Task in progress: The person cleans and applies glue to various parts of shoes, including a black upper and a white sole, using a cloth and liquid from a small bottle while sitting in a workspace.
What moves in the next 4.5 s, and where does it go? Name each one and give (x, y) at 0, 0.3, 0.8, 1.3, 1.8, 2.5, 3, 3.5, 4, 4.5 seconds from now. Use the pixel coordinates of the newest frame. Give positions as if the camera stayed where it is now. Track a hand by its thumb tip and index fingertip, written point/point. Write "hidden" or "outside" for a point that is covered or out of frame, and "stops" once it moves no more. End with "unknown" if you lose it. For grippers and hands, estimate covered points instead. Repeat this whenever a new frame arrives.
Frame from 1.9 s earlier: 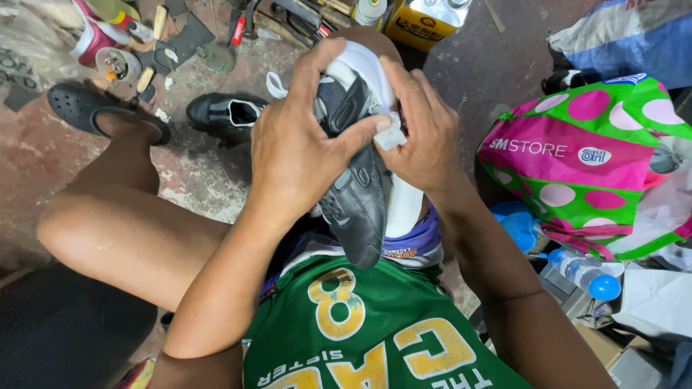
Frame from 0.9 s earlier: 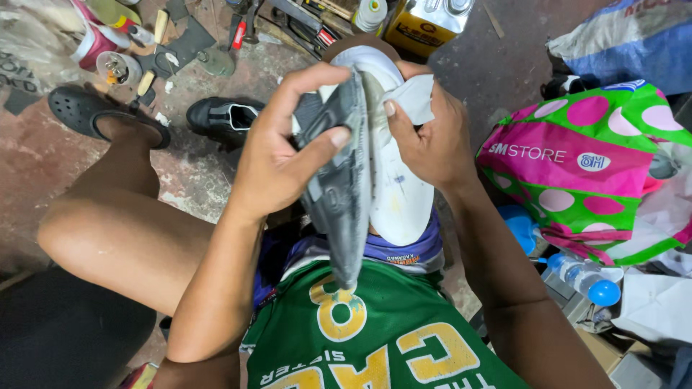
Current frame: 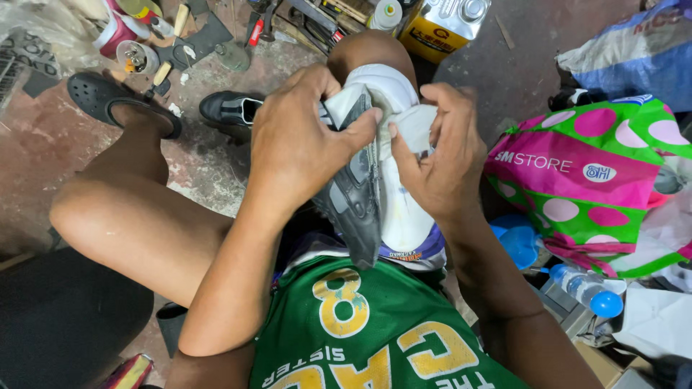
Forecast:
black shoe upper: (351, 184) (359, 194) (400, 221) (362, 168) (373, 223) (302, 192) (312, 196) (317, 189) (317, 188) (304, 180)
white shoe sole: (400, 178) (406, 170) (411, 197) (414, 204) (400, 201) (406, 148) (403, 135) (408, 143) (408, 145) (403, 142)
small white cloth: (415, 128) (409, 146) (447, 125) (446, 135) (436, 133) (421, 145) (417, 138) (422, 136) (431, 130) (444, 103)
left hand: (377, 112)/(333, 103) (385, 113)/(354, 103) (434, 128)/(423, 92) (426, 153)/(422, 127) (414, 140)/(404, 118) (414, 165)/(399, 152) (410, 171)/(403, 154) (409, 161)/(403, 149) (406, 170)/(409, 152) (385, 196)/(378, 182)
right hand: (392, 129)/(426, 87) (420, 141)/(409, 125) (448, 135)/(455, 120) (444, 148)/(459, 104) (438, 132)/(433, 106) (426, 135)/(434, 121) (422, 144)/(428, 136) (425, 134)/(432, 113) (428, 127)/(427, 107) (440, 115)/(441, 93)

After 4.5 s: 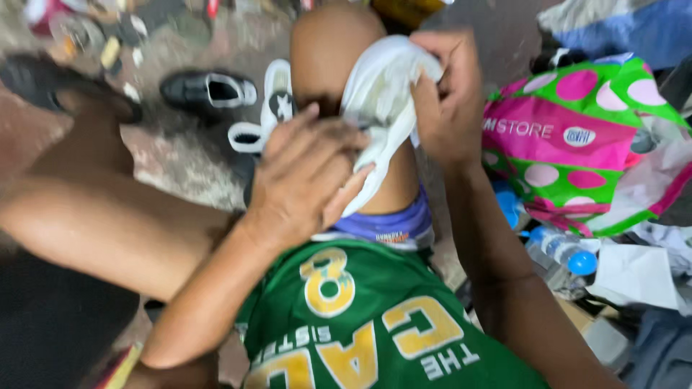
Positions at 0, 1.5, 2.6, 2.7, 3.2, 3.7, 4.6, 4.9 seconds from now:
black shoe upper: (254, 157) (265, 122) (242, 135) stops
white shoe sole: (384, 113) (331, 71) (331, 81) (323, 86) (311, 85) outside outside outside
small white cloth: (425, 67) outside outside outside (250, 16) (257, 81) (234, 86) (241, 87)
left hand: (365, 172)/(356, 157) (257, 96)/(250, 96) (273, 49)/(262, 37) (285, 47)/outside (210, 20)/(203, 22) (227, 8)/outside (207, 5)/outside (229, 49)/(217, 25)
right hand: (422, 80)/(421, 57) (349, 4)/outside outside (330, 4)/outside outside outside/(305, 20) (287, 59)/(271, 32) (297, 37)/(282, 9)

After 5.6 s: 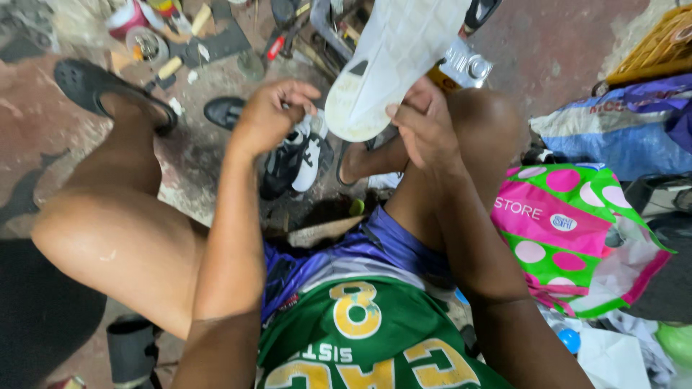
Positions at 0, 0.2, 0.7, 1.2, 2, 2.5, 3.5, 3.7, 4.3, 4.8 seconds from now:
white shoe sole: (395, 54) (403, 50) (385, 85) (343, 63) (498, 77) (423, 68) (311, 88) stops
left hand: (305, 109)/(317, 96) (306, 98)/(319, 88) (310, 104)/(312, 81) (331, 70)/(338, 51) (193, 54)/(204, 58) (32, 235)/(60, 232) (123, 46)/(141, 58) (126, 36)/(143, 47) (113, 43)/(129, 54) (103, 50)/(119, 59)
right hand: (396, 109)/(389, 72) (390, 110)/(390, 74) (396, 106)/(397, 70) (347, 133)/(361, 99) (536, 75)/(529, 57) (451, 78)/(455, 72) (408, 202)/(412, 199) (410, 216)/(414, 213) (429, 235)/(432, 233) (430, 238)/(430, 234)

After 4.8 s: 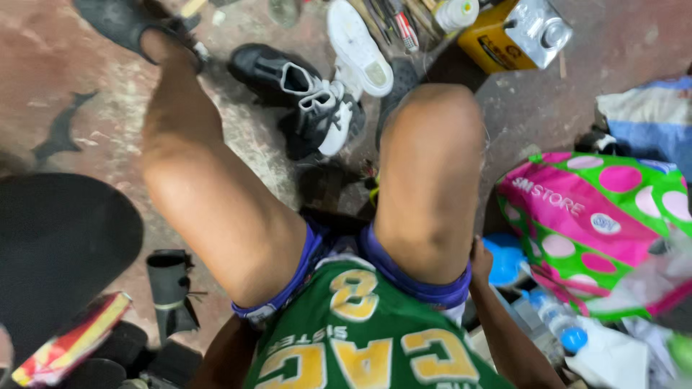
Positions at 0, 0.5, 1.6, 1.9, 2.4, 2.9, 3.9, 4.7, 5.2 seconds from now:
small white cloth: (347, 79) (347, 79) (347, 79) (347, 79) (355, 76) (363, 72) (381, 77) (380, 83) (384, 84)
black shoe upper: (272, 73) (272, 73) (272, 73) (282, 82) (293, 36) stops
left hand: (150, 40)/(167, 48) (149, 201)/(164, 199) (354, 142)/(343, 106) (326, 131)/(316, 111) (334, 83)/(324, 90) (350, 66)/(354, 65) (379, 79)/(375, 77) stops
right hand: (477, 249)/(477, 243) (478, 257)/(476, 249) (481, 244)/(483, 245) (458, 157)/(457, 153) (350, 95)/(346, 91) (370, 71)/(368, 70) (389, 71)/(379, 77) (385, 79)/(378, 85) (386, 77)/(383, 81)

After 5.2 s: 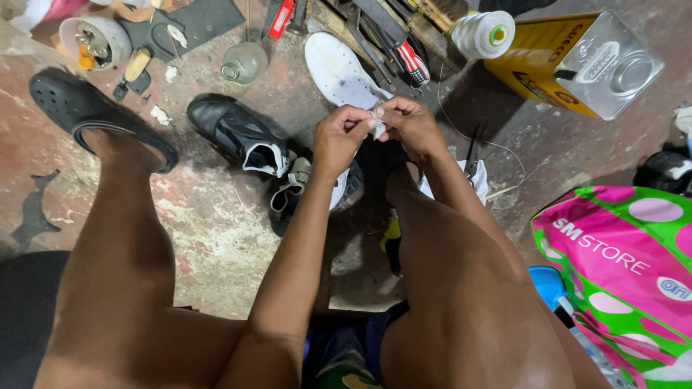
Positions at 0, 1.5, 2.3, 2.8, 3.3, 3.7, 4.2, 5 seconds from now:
small white cloth: (376, 123) (430, 99) (422, 102) (379, 56) (396, 77) (371, 63) (355, 31) (383, 54)
small clear glass bottle: (244, 64) (244, 64) (258, 63) (328, 93) (295, 100) (340, 96) (310, 95) (282, 94)
left hand: (372, 121)/(368, 120) (347, 147)/(340, 125) (284, 66)/(234, 45) (345, 111)/(321, 74) (310, 122)/(292, 97) (352, 123)/(339, 83) (323, 124)/(312, 74) (308, 109)/(279, 67)
right hand: (379, 110)/(376, 113) (429, 90)/(432, 83) (420, 98)/(420, 90) (378, 57)/(374, 43) (395, 80)/(394, 69) (368, 61)/(365, 50) (353, 27)/(344, 19) (376, 52)/(372, 46)

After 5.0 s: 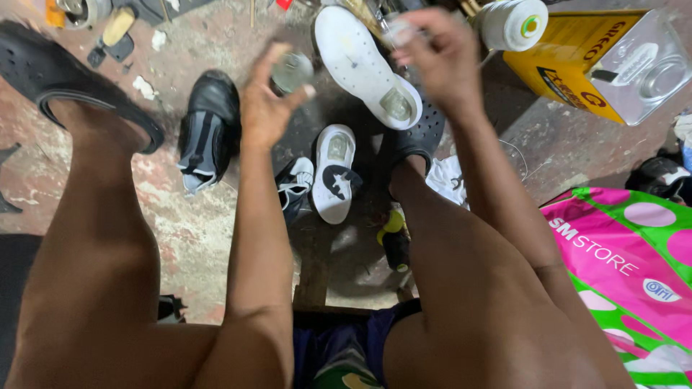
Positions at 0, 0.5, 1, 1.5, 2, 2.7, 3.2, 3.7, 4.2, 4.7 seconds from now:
white shoe sole: (365, 68) (365, 68) (370, 66) (406, 215) outside outside outside outside outside outside
small white cloth: (398, 32) (443, 81) (478, 97) (660, 206) outside outside outside outside outside outside
small clear glass bottle: (290, 73) (282, 58) (285, 72) stops
left hand: (315, 92)/(285, 42) (303, 86)/(254, 63) (355, 80)/(358, 73) (350, 166)/(397, 125) (328, 299)/(465, 232) (331, 308)/(428, 210) (283, 328)/(430, 286) (301, 305)/(398, 257) (258, 343)/(385, 278) (264, 355)/(403, 314)
right hand: (400, 32)/(396, 24) (450, 82)/(448, 76) (480, 100)/(478, 94) (677, 218)/(673, 199) outside outside outside outside outside outside

